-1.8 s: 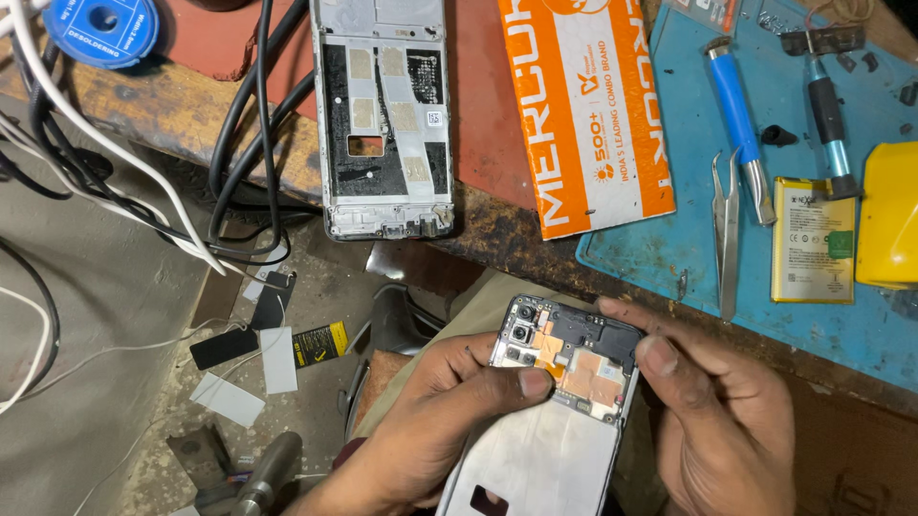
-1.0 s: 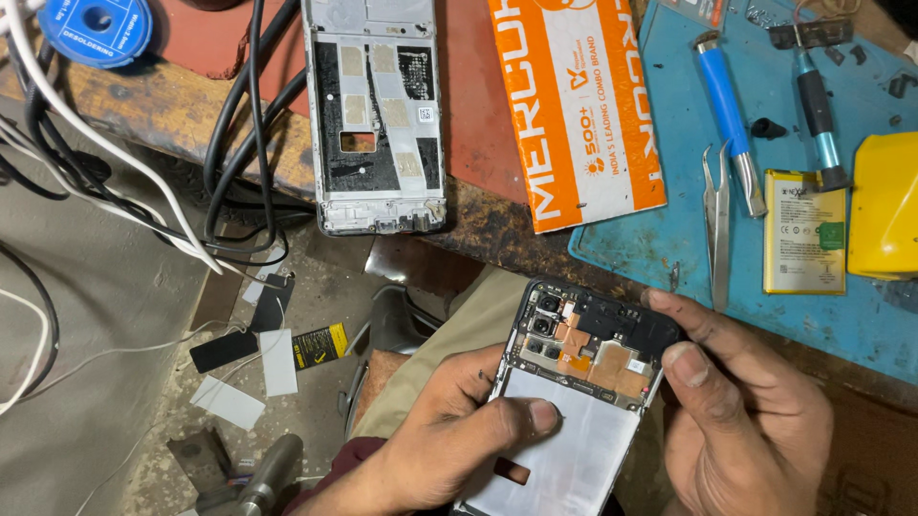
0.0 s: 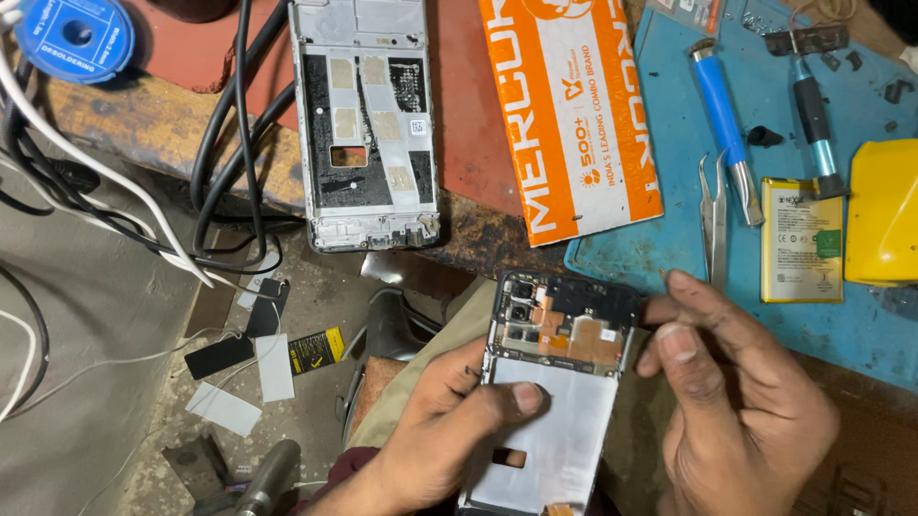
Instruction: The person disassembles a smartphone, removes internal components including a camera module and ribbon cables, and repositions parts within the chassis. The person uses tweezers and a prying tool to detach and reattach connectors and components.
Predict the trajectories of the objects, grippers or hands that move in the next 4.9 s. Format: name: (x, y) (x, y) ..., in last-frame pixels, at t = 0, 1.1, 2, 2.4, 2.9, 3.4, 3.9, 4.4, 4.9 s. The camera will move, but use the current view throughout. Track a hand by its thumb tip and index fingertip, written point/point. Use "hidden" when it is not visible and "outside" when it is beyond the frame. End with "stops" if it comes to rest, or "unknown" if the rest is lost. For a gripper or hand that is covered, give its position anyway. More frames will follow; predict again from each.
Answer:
opened smartphone with circuit board: (552, 394) (537, 340) (549, 339) (548, 339) (542, 341) (508, 341) (521, 342) (533, 347) (538, 347)
blue-handled pry tool: (724, 126) (835, 84) (645, 367) (666, 335) (616, 364) (604, 355) (829, 231) (804, 213) (804, 213)
curved metal tweezers: (713, 229) (713, 229) (713, 229) (713, 229) (713, 229) (713, 229) (713, 229) (733, 240) (772, 285)
orange ribbon cable: (559, 509) (565, 460) (584, 459) (586, 458) (601, 464) (571, 459) (538, 462) (539, 463) (553, 453)
left hand: (528, 390)/(559, 367) (467, 295)/(581, 299) (485, 297)/(567, 316) (496, 303)/(585, 341) (492, 300)/(564, 326) (465, 297)/(530, 314) (457, 280)/(574, 300) (459, 293)/(570, 311) (468, 302)/(579, 310)
right hand: (673, 330)/(690, 287) (805, 180)/(816, 172) (570, 339)/(621, 311) (567, 337)/(613, 286) (549, 350)/(591, 317) (527, 334)/(557, 309) (799, 275)/(848, 238) (736, 323)/(756, 316) (766, 336)/(780, 326)

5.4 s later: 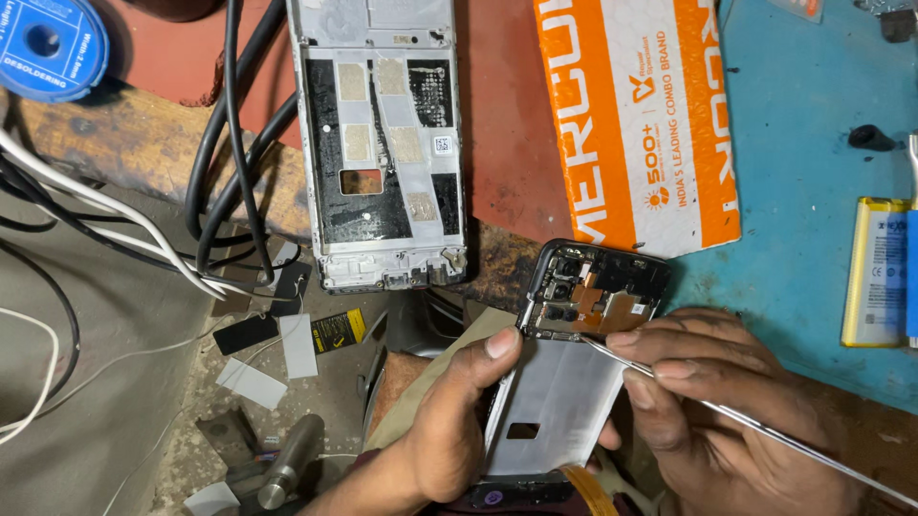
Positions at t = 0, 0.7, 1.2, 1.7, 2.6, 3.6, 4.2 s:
curved metal tweezers: (739, 419) (747, 415) (699, 431) (695, 417) (712, 418) (723, 417) (726, 426)
orange ribbon cable: (591, 490) (590, 495) (565, 504) (574, 498) (578, 500) stops
left hand: (504, 326)/(604, 377) (497, 327)/(600, 376) (487, 322)/(608, 357) (491, 335)/(594, 348) (490, 334)/(588, 344) (492, 335)/(590, 340) (488, 331)/(590, 336)
right hand: (629, 390)/(665, 358) (637, 388)/(675, 361) (616, 397)/(673, 388) (617, 387)/(669, 378) (615, 391)/(669, 374) (618, 389)/(668, 368) (617, 388)/(669, 365)

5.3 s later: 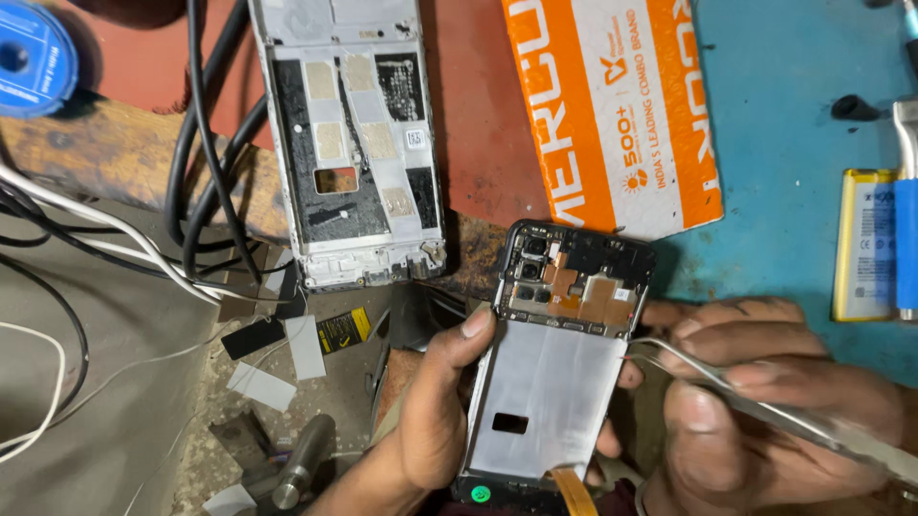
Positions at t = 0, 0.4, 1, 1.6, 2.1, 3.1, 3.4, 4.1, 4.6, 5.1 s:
opened smartphone with circuit board: (554, 361) (566, 412) (559, 366) (578, 368) (596, 384) (612, 389) (611, 386) (627, 392) (615, 385) (652, 364)
curved metal tweezers: (775, 416) (902, 381) (774, 237) stops
orange ribbon cable: (574, 493) (587, 500) (608, 510) (635, 448) (605, 425) (624, 431) (622, 438) (633, 415) (622, 408) (637, 411)
left hand: (477, 305)/(613, 327) (470, 338)/(605, 339) (472, 306)/(615, 300) (492, 326)/(618, 307) (513, 354)/(627, 340) (611, 433)/(626, 364) (610, 428)/(625, 358) (624, 446)/(644, 376) (614, 439)/(631, 374) (613, 485)/(590, 316)
right hand: (697, 363)/(775, 347) (876, 370)/(882, 357) (771, 292)/(833, 265) (643, 477)/(677, 437) (627, 369)/(663, 335) (665, 372)/(743, 262) (657, 399)/(730, 275) (664, 384)/(712, 283) (655, 390)/(698, 287) (683, 362)/(744, 281)

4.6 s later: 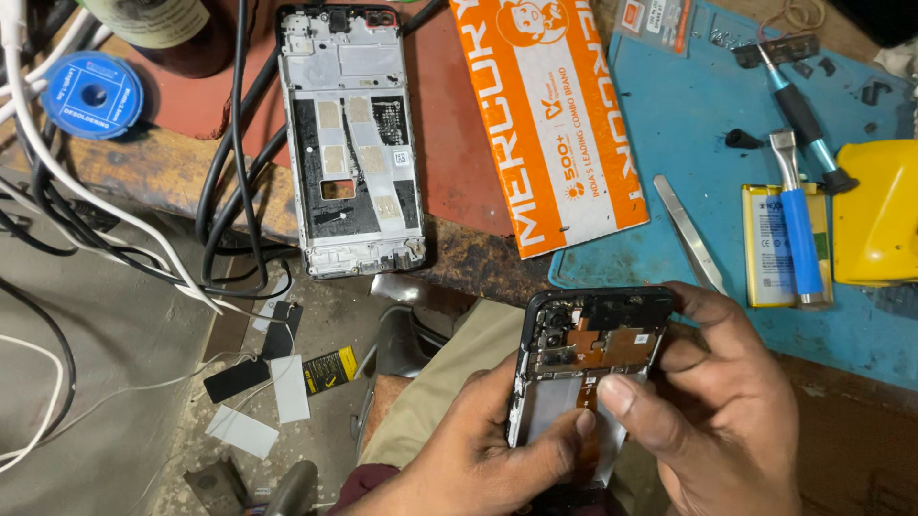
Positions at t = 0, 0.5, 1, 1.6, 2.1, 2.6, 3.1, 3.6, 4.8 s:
opened smartphone with circuit board: (581, 384) (613, 362) (605, 374) (569, 377) (542, 372) (514, 350) (514, 346) (546, 319) (536, 180)
yellow tape dispenser: (878, 212) (878, 212) (878, 212) (878, 212) (878, 212) (878, 212) (878, 212) (878, 212) (913, 236)
orange ribbon cable: (588, 404) (602, 408) (598, 390) (579, 417) (562, 440) (540, 392) (537, 381) (567, 354) (562, 192)
left hand: (582, 433)/(595, 374) (582, 476)/(555, 321) (573, 431)/(544, 403) (570, 388)/(546, 330) (550, 373)/(552, 319) (525, 351)/(507, 293) (527, 342)/(510, 305) (553, 330)/(441, 225) (897, 231)/outside
right hand: (614, 384)/(647, 294) (638, 359)/(685, 288) (634, 381)/(682, 312) (595, 390)/(635, 305) (562, 408)/(596, 325) (555, 437)/(559, 375) (549, 440)/(547, 401) (579, 401)/(586, 370) outside/(912, 318)

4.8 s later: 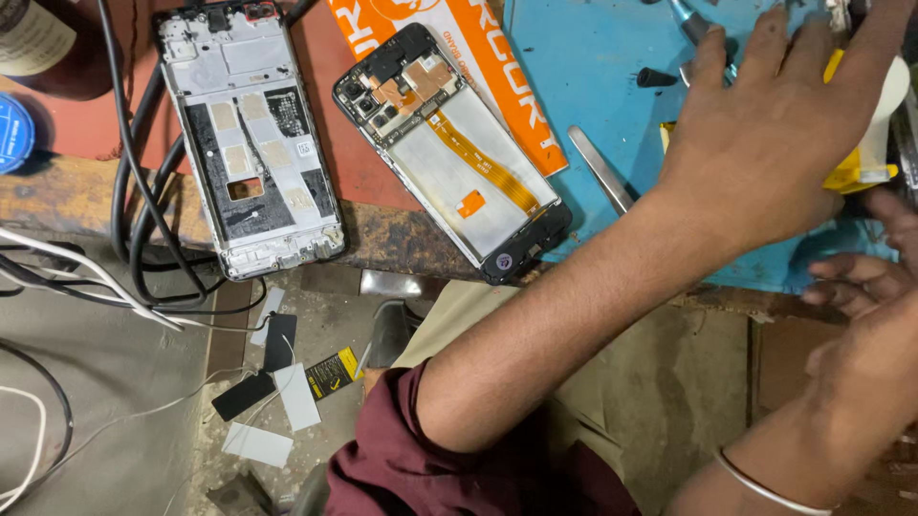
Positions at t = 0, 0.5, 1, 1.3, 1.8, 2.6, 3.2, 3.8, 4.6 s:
opened smartphone with circuit board: (450, 153) (450, 153) (450, 153) (450, 153) (450, 153) (450, 153) (450, 153) (474, 158) (495, 173)
yellow tape dispenser: (853, 151) (812, 153) (818, 143) (810, 145) (825, 139) (779, 143) stops
strip of white tape: hidden (844, 169) (889, 184) (833, 206) (766, 243) (627, 320) (572, 311) (595, 104) (519, 132)
left hand: (843, 148)/outside (795, 195)/(891, 38) (795, 198)/(867, 44) (831, 205)/(856, 37) (851, 188)/(854, 41) (608, 371)/(600, 326) (521, 336)/(536, 312) (439, 197)/(377, 30) (430, 248)/(447, 180)
right hand: outside/(875, 234) (900, 179)/(867, 175) outside (856, 234)/(864, 254) (814, 247)/(806, 258) (717, 373)/(659, 346) (616, 362)/(608, 320) (494, 279)/(597, 162) (549, 251)/(529, 134)

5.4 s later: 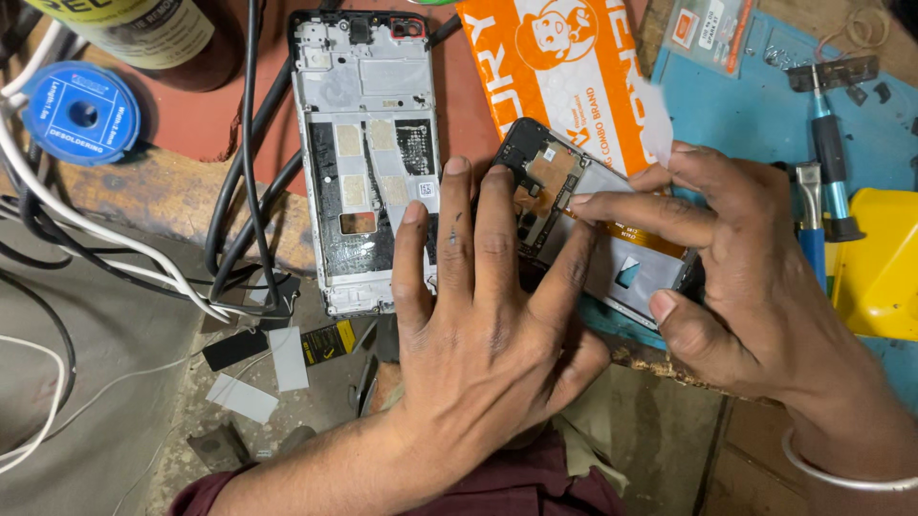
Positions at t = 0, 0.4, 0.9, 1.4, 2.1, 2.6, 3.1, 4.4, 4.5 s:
opened smartphone with circuit board: (595, 226) (594, 230) (592, 224) (595, 222) (595, 221) (603, 215) (589, 209) (587, 220) (587, 221)
strip of white tape: (654, 126) (635, 223) (601, 210) (591, 201) (591, 199) (598, 199) (585, 192) (588, 198) (593, 203)
left hand: (594, 330)/(576, 219) (594, 321)/(565, 205) (582, 284)/(562, 210) (575, 273)/(566, 208) (576, 266)/(562, 202) (586, 244)/(561, 206) (598, 267)/(560, 151) (575, 277)/(558, 215) (591, 299)/(556, 215)
right hand: (652, 290)/(676, 162) (695, 252)/(680, 228) (624, 219)/(623, 217) (619, 216)/(624, 220) (619, 210)/(624, 218) (626, 219)/(674, 183) (624, 224)/(641, 194) (606, 254)/(613, 189) (606, 266)/(635, 191)

